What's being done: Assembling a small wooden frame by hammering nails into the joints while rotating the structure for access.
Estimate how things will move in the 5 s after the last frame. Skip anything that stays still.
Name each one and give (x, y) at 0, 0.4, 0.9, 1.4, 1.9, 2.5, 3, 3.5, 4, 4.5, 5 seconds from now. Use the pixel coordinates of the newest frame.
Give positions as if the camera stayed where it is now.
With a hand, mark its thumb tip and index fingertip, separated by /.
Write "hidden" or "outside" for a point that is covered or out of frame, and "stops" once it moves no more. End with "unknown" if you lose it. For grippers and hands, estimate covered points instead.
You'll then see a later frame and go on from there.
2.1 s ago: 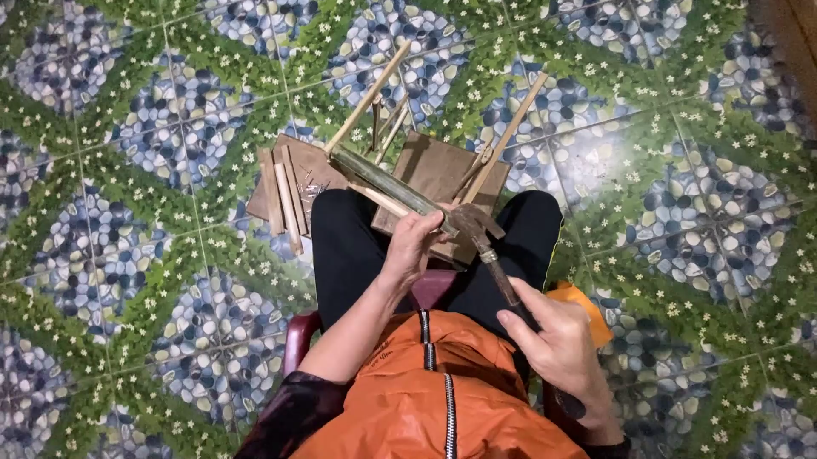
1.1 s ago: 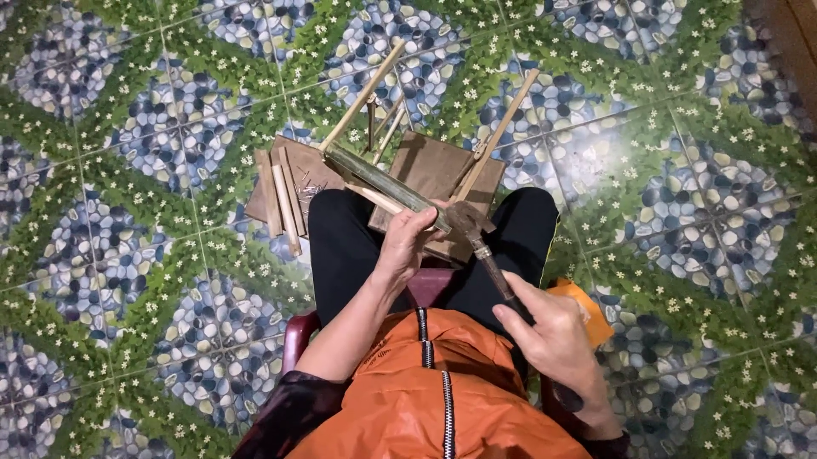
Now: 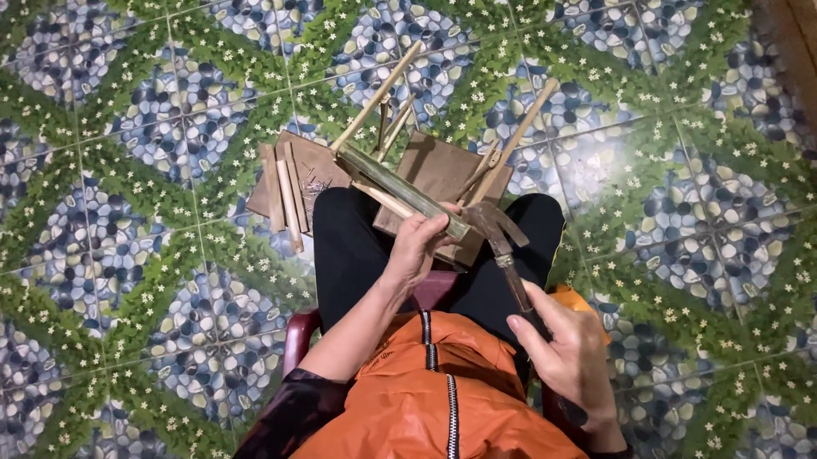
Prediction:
claw hammer: (521, 296) (515, 301) (514, 300) (516, 301) (546, 267) (557, 262) (547, 256) (504, 238) (498, 240) (489, 241) (487, 241)
small wooden frame: (424, 159) (424, 160) (424, 160) (424, 159) (424, 159) (419, 153) (382, 139) (394, 141) (404, 136) stops
left hand: (447, 217)/(458, 213) (448, 216)/(459, 210) (449, 217)/(457, 209) (449, 217)/(455, 207) (452, 214)/(452, 193) (454, 215)/(452, 191) (465, 226)/(460, 203) (443, 238)/(437, 228) (446, 234)/(443, 224) stops
right hand: (514, 316)/(514, 280) (510, 320)/(508, 287) (509, 320)/(511, 283) (508, 321)/(508, 284) (540, 281)/(542, 254) (546, 272)/(553, 246) (535, 263)/(541, 240) (496, 245)/(500, 228) (489, 243)/(494, 228) (482, 242)/(483, 227) (482, 243)/(481, 227)

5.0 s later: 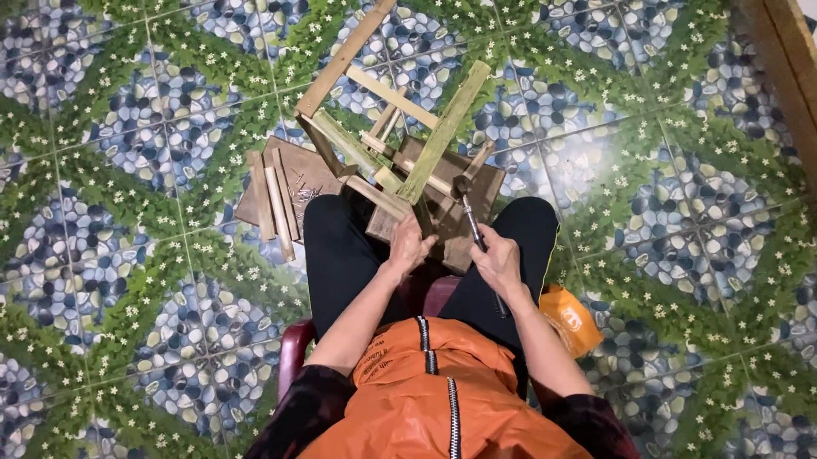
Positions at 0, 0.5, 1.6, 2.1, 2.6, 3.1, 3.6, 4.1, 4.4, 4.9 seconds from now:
claw hammer: (480, 244) (484, 243) (478, 246) (481, 243) (487, 226) (429, 171) (424, 166) (426, 173) (454, 181) (484, 213)
small wooden frame: (393, 140) (395, 141) (398, 138) (399, 138) (403, 137) (397, 134) (390, 136) (393, 137) (411, 129) (407, 132)
left hand: (437, 239)/(435, 226) (439, 236)/(436, 224) (438, 236)/(431, 228) (439, 238)/(430, 231) (440, 240)/(432, 229) (439, 237)/(429, 232) (419, 233)/(412, 193) (373, 157)/(358, 133) (400, 162)/(380, 127) (441, 208)/(433, 186)
right hand: (475, 245)/(474, 229) (478, 243)/(478, 226) (473, 248)/(473, 231) (476, 244)/(476, 229) (468, 237)/(479, 220) (414, 179)/(416, 167) (415, 175)/(415, 167) (418, 181)/(413, 177) (439, 190)/(440, 179) (469, 217)/(474, 206)

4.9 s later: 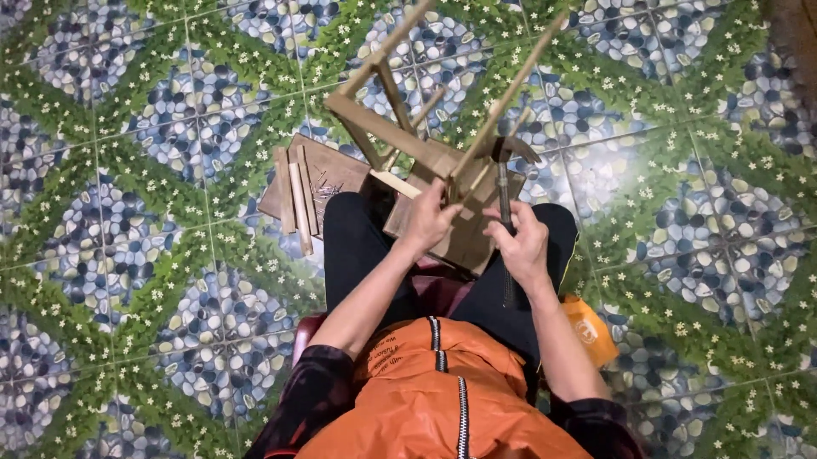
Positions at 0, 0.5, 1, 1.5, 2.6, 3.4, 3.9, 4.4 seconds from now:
claw hammer: (506, 217) (529, 265) (553, 300) (529, 309) stops
small wooden frame: (431, 134) (451, 160) (454, 168) stops
left hand: (462, 210)/(455, 188) (465, 228)/(467, 218) (475, 242)/(474, 237) (477, 241)/(473, 239) (468, 243)/(462, 244) (478, 241)/(473, 243) (477, 242)/(471, 243) (470, 244)/(473, 241)
right hand: (490, 220)/(496, 209) (517, 269)/(521, 256) (541, 302)/(549, 286) (518, 318)/(524, 299) (520, 313)/(531, 295) (515, 313)/(522, 294) stops

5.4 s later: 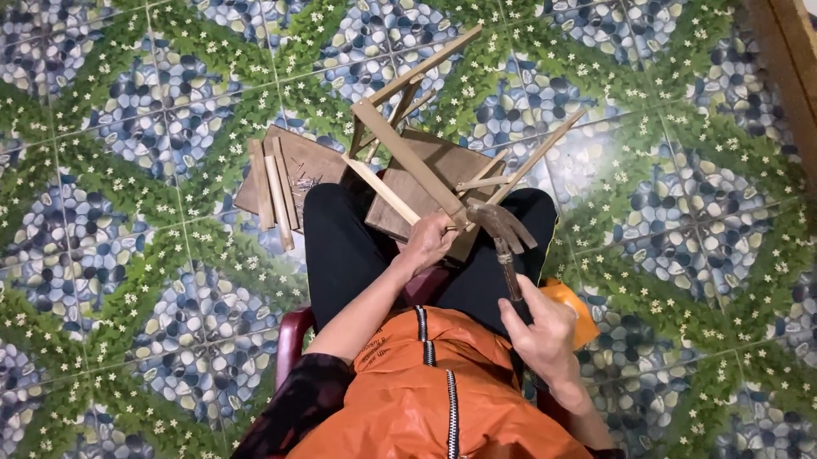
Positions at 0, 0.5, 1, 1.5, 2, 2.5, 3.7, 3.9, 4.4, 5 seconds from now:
claw hammer: (514, 288) (508, 287) (513, 286) (499, 284) (489, 260) (491, 263) (510, 252) (506, 251) (490, 248) (490, 247)
small wooden frame: (431, 157) (431, 156) (430, 156) (429, 154) (428, 156) (429, 158) (410, 126) stops
left hand: (454, 232)/(449, 234) (453, 230)/(449, 234) (452, 232)/(452, 232) (459, 229)/(456, 230) (455, 234)/(453, 233) (422, 173)/(419, 135) (436, 209)/(437, 195) (434, 218)/(437, 205) stops
right hand: (506, 296)/(510, 277) (501, 294)/(502, 277) (505, 294)/(509, 274) (490, 289)/(493, 276) (482, 267)/(487, 251) (482, 268)/(487, 253) (497, 255)/(507, 238) (497, 251)/(506, 235) (485, 249)/(488, 234) (481, 248)/(487, 231)

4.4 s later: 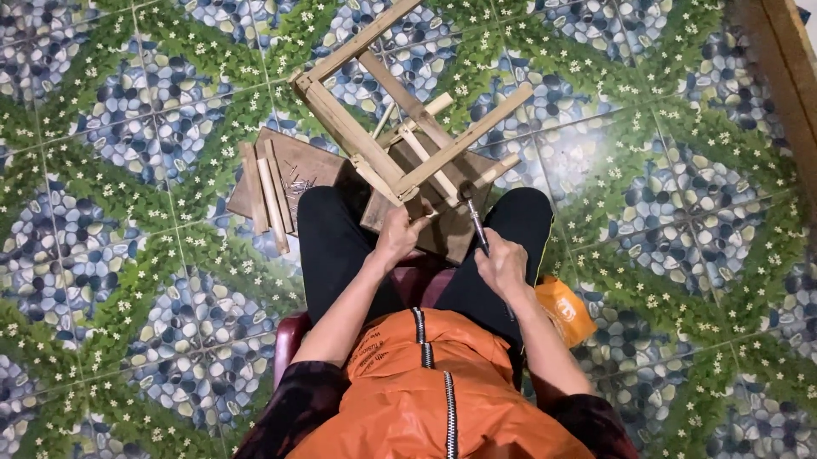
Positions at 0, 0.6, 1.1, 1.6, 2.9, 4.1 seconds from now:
claw hammer: (486, 249) (485, 248) (483, 250) (483, 246) (484, 248) (508, 218)
left hand: (428, 219)/(431, 209) (431, 218)/(434, 210) (432, 220)/(435, 211) (432, 221)/(435, 211) (421, 209)/(393, 182) (429, 203)/(424, 181)
right hand: (480, 250)/(483, 235) (477, 249)/(483, 231) (477, 251)/(480, 237) (478, 250)/(482, 234) (480, 251)/(483, 234) (491, 229)/(501, 211)

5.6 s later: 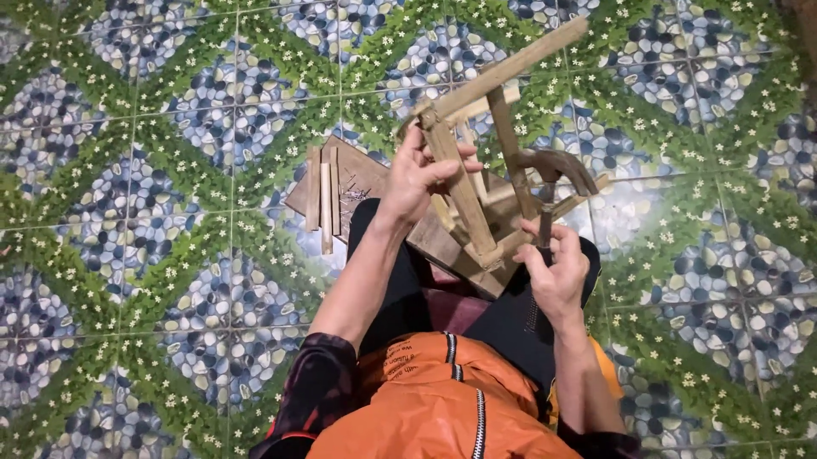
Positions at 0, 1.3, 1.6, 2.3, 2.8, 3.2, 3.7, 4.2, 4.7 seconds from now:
claw hammer: (544, 240) (549, 255) (573, 260) (528, 257) (535, 263) (547, 272) (554, 269) (555, 270) (570, 247)
small wooden frame: (492, 159) (485, 198) (486, 197) (485, 198) (496, 199) (504, 200) (481, 185) (453, 171) (474, 190)
left hand: (458, 165)/(443, 123) (494, 276)/(491, 272) (498, 274)/(498, 269) (475, 269)/(474, 253) (417, 177)/(418, 172) (428, 176)/(430, 171) (427, 146)/(426, 131) (449, 154)/(461, 160) (454, 197)/(480, 202)
right hand: (523, 245)/(532, 231) (532, 262)/(544, 246) (552, 269)/(566, 254) (512, 262)/(513, 242) (518, 268)/(523, 252) (533, 276)/(536, 260) (538, 274)/(545, 258) (537, 269)/(550, 256) (543, 241)/(567, 232)

